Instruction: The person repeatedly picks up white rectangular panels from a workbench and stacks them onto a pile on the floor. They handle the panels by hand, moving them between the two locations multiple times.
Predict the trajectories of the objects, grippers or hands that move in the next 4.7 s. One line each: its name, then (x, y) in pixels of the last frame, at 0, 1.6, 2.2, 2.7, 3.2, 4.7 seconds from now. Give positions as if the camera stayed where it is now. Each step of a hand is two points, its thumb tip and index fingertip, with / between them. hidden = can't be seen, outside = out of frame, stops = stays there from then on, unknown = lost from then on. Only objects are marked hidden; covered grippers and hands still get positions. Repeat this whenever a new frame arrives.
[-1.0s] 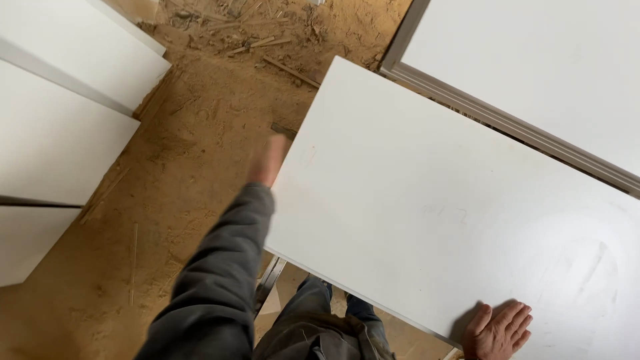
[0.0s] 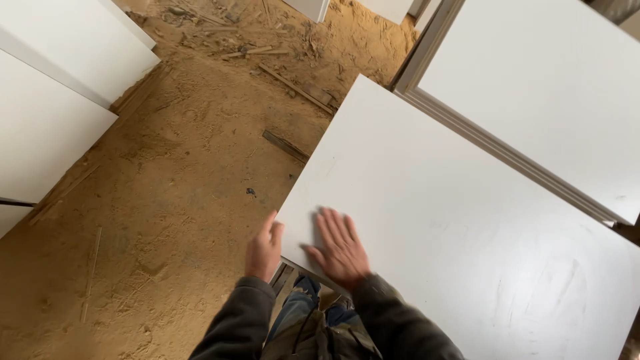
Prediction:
white rectangular panel: (468, 245) (458, 282) (449, 287) (448, 283) (448, 288) (438, 346)
left hand: (280, 226)/(271, 211) (311, 306)/(305, 296) (292, 312)/(291, 302) (253, 291)/(250, 288) (248, 314)/(258, 313) outside/(271, 347)

